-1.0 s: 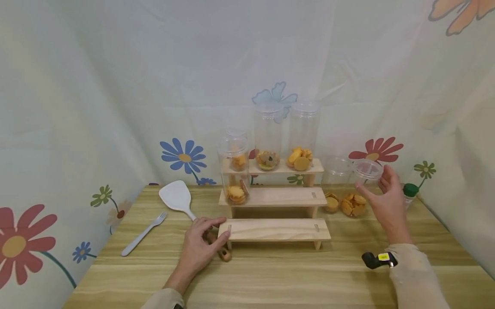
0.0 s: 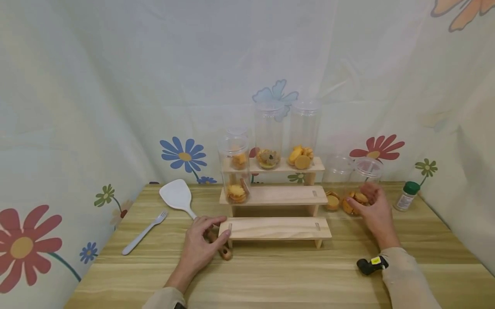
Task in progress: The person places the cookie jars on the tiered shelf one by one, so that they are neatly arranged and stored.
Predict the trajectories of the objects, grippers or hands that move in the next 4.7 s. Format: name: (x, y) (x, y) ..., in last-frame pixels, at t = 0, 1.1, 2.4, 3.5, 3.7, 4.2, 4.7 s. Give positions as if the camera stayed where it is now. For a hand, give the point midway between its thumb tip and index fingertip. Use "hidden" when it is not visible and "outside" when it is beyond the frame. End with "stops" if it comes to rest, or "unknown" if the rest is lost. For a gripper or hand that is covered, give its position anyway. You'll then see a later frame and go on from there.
clear jar with many cookies: (361, 186) (371, 175) (369, 153) (288, 164) (278, 166) (272, 171) (271, 171)
right hand: (349, 188) (359, 178) (352, 159) (277, 169) (270, 172) (263, 177) (264, 177)

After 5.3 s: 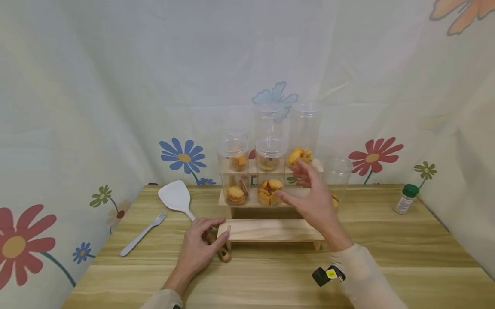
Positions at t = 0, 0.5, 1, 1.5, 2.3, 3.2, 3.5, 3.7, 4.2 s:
clear jar with few cookies: (335, 185) (335, 185) (335, 185) (335, 185) (335, 185) (338, 184) (346, 176) (350, 170) (355, 158)
right hand: (281, 176) (322, 161) (342, 164) (336, 177) (329, 185) (329, 186) (335, 178) (339, 175) (344, 164)

